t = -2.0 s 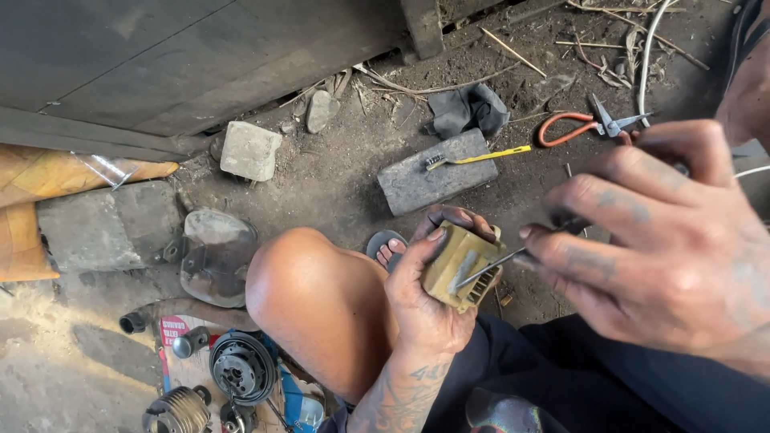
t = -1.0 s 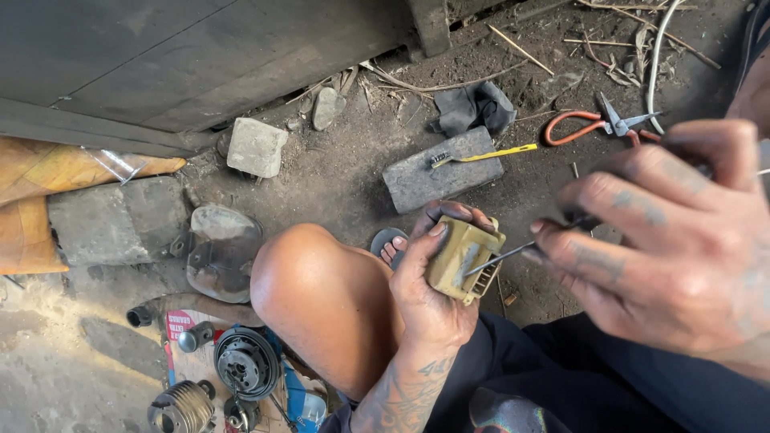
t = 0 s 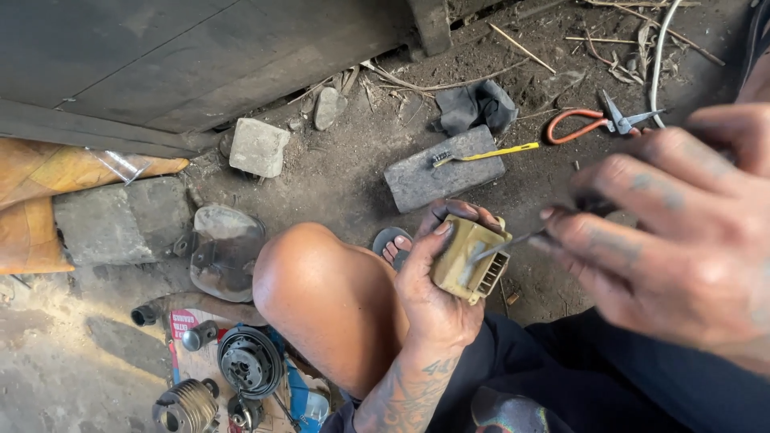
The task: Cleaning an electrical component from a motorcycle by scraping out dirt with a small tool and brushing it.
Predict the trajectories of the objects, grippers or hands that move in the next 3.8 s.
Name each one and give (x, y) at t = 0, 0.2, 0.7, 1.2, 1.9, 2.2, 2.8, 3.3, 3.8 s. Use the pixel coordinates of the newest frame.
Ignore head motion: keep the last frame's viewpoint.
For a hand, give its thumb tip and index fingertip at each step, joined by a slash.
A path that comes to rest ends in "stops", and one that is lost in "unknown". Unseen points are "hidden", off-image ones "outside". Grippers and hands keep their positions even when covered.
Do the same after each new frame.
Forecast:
thin metal scraping tool: (520, 239) (520, 239) (508, 255) (521, 243) (520, 245) (504, 264) (516, 257) (517, 259) (525, 249)
right hand: (549, 226)/(545, 223) (557, 224)/(546, 217) (541, 235)/(547, 246) (566, 229)/(543, 221) (557, 230)/(542, 220) (550, 254)/(529, 245) (561, 244)/(538, 236) (554, 253)/(533, 237) (560, 239)/(551, 234)

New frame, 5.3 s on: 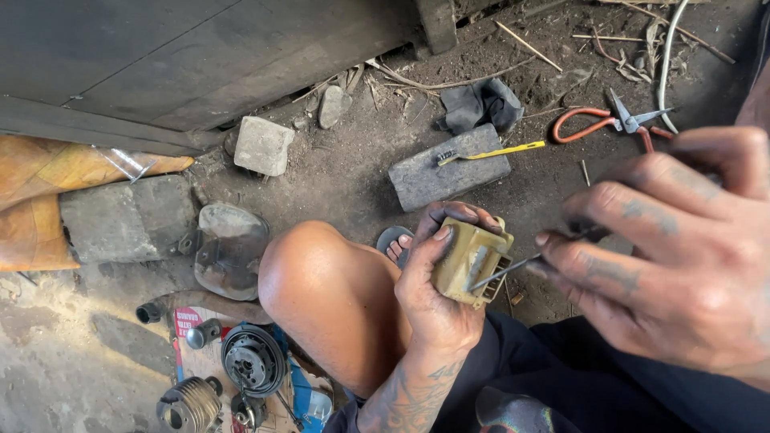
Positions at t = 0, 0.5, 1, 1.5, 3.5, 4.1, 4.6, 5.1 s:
thin metal scraping tool: (520, 265) (517, 270) (519, 259) (517, 269) (525, 265) (525, 264) (514, 279) (520, 274)
right hand: (556, 252)/(543, 246) (554, 258)/(540, 254) (552, 248)/(543, 237) (557, 256)/(543, 256) (566, 261)/(550, 253) (568, 271)/(550, 253) (553, 259)/(544, 259) (562, 260)/(551, 250)

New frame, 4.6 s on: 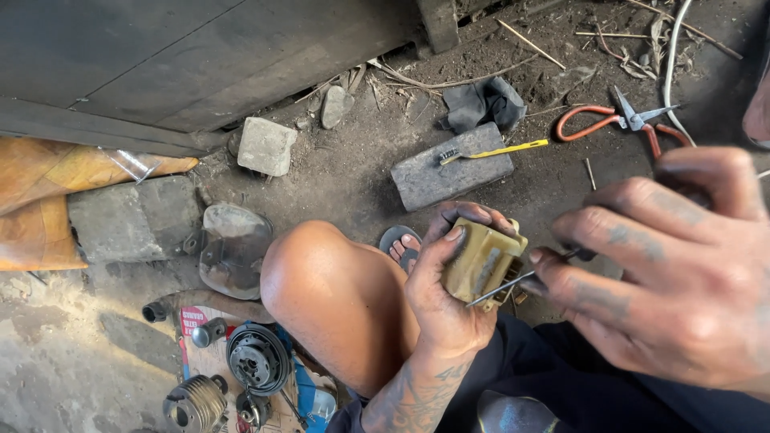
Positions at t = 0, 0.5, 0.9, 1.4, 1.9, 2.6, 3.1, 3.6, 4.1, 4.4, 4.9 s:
beige electrical module: (484, 263) (482, 266) (481, 267) (481, 268) (479, 280) (486, 281) (487, 281) (494, 277) (495, 280) (495, 280) (490, 277)
thin metal scraping tool: (517, 280) (524, 275) (528, 263) (525, 269) (638, 152) (563, 253) (537, 267) (546, 259) (545, 269) stops
left hand: (457, 239)/(475, 219) (456, 241)/(474, 220) (455, 242)/(473, 222) (456, 241)/(475, 222) (452, 256)/(475, 238) (456, 255)/(479, 236) (461, 251)/(483, 232) (471, 248)/(500, 231) (473, 248)/(498, 232) (471, 248)/(496, 231) (467, 247)/(492, 230)
right hand: (558, 260)/(549, 260) (567, 261)/(556, 251) (568, 257)/(557, 249) (561, 255)/(559, 248) (668, 169)/(680, 136) (598, 249)/(613, 227) (561, 265)/(573, 247) (578, 254)/(577, 254) stops

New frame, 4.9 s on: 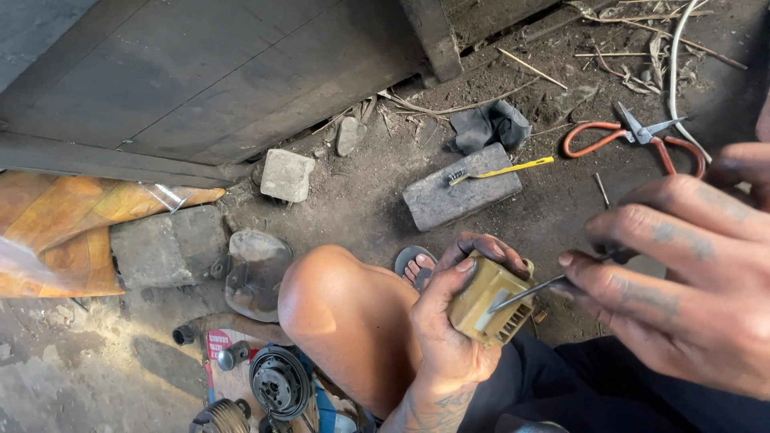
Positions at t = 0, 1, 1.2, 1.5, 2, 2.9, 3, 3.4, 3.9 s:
beige electrical module: (491, 298) (489, 297) (489, 297) (487, 296) (485, 297) (479, 295) (482, 291) (479, 293) (476, 294)
thin metal scraping tool: (541, 286) (535, 286) (537, 286) (536, 286) (526, 301) (528, 292) (528, 289) (526, 298) (527, 290)
left hand: (468, 269)/(492, 252) (465, 266)/(487, 249) (464, 269)/(484, 250) (462, 268)/(483, 249) (461, 270)/(480, 249) (453, 270)/(471, 251) stops
right hand: (579, 280)/(577, 277) (573, 284)/(570, 278) (576, 285)/(572, 276) (570, 277)/(567, 279) (565, 283)/(557, 284) (566, 282)/(558, 282) (568, 284)/(556, 282) (561, 294)/(553, 288) (567, 289)/(557, 277)

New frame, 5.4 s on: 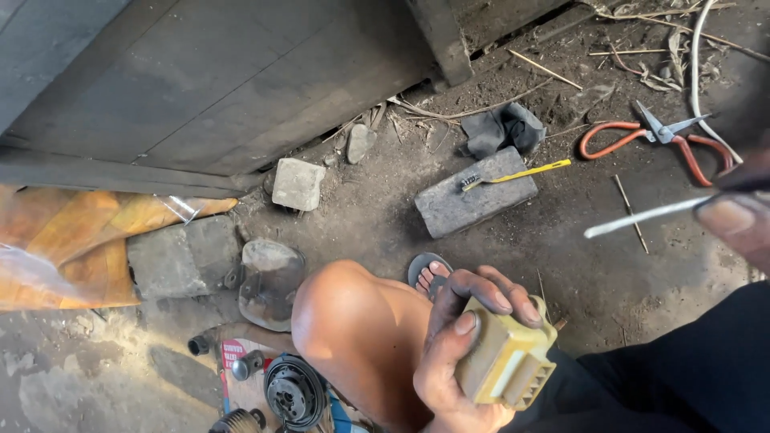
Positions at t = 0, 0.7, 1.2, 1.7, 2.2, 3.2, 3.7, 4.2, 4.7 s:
beige electrical module: (505, 354) (421, 313) (331, 354) (412, 280) (445, 195) (450, 207) stops
thin metal scraping tool: hidden (501, 211) (516, 168) (502, 176) (551, 181) (480, 227) (449, 215) (445, 213) (442, 211)
yellow wire brush: (517, 174) (517, 174) (517, 174) (496, 179) (522, 193) (473, 219) (455, 198) (462, 208) (451, 195)
left hand: (471, 324)/(497, 307) (380, 313)/(414, 252) (305, 390)/(323, 332) (425, 268)/(407, 260) (436, 167)/(437, 180) (475, 229)/(441, 190) (475, 231)/(439, 193) stops

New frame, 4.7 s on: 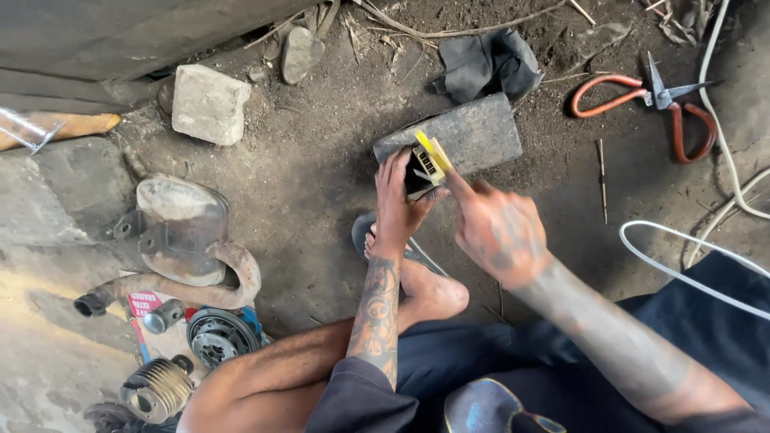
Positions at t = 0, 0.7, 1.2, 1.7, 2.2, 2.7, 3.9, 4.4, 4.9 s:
beige electrical module: (422, 167) (423, 171) (422, 169) (421, 169) (424, 166) (422, 164) (468, 319) (468, 394) (460, 401)
thin metal scraping tool: (426, 178) (452, 163) (467, 190) (429, 169) (456, 198) (443, 184) (454, 132) (487, 136) (578, 382)
yellow wire brush: (440, 161) (453, 164) (465, 182) (436, 154) (457, 176) (447, 162) (455, 133) (468, 149) (496, 259)
left hand: (454, 194)/(414, 149) (450, 194)/(412, 152) (451, 193)/(413, 151) (451, 193)/(411, 154) (453, 191)/(412, 149) (454, 189)/(412, 147) (489, 342)/(442, 281) (489, 418)/(434, 352) (493, 427)/(433, 361)
right hand: (480, 207)/(456, 178) (479, 193)/(470, 175) (495, 205)/(483, 193) (470, 189)/(455, 172) (490, 213)/(470, 191) (480, 203)/(460, 181) (474, 148)/(471, 124) (486, 151)/(483, 130) (505, 380)/(492, 362)

